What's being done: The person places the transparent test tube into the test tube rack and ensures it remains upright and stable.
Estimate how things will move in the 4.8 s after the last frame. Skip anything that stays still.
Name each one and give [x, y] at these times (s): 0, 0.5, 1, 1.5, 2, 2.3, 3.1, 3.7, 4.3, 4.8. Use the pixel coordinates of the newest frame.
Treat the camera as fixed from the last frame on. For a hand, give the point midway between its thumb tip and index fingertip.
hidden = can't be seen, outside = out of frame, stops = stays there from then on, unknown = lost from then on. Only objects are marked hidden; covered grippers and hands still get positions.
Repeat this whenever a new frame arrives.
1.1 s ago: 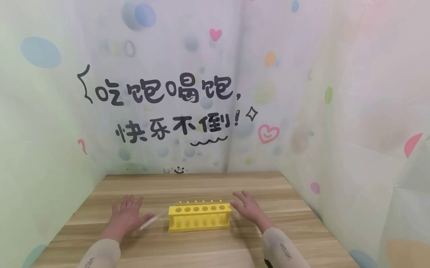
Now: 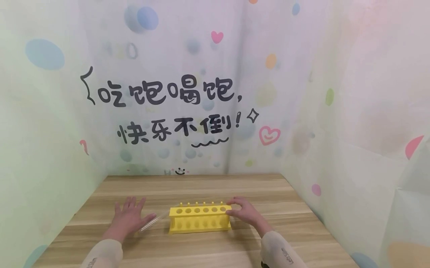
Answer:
transparent test tube: [150, 223] [150, 223] [150, 223] hidden hidden hidden hidden [163, 208] [161, 197] [161, 188]
left hand: [150, 206] [154, 206] [159, 203] [164, 206] [166, 209] [166, 210] [166, 213] [162, 209] [159, 198] [159, 190]

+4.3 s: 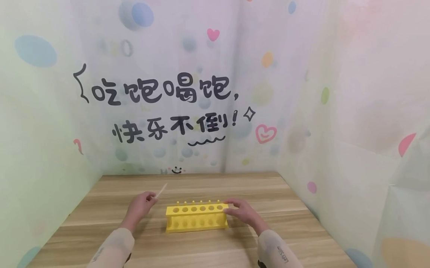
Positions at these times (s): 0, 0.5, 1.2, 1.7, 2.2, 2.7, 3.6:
transparent test tube: [157, 197] [157, 187] [162, 179] [171, 179] [174, 184] [174, 189] [176, 197]
left hand: [156, 197] [155, 190] [164, 178] [172, 180] [176, 184] [174, 190] [175, 200]

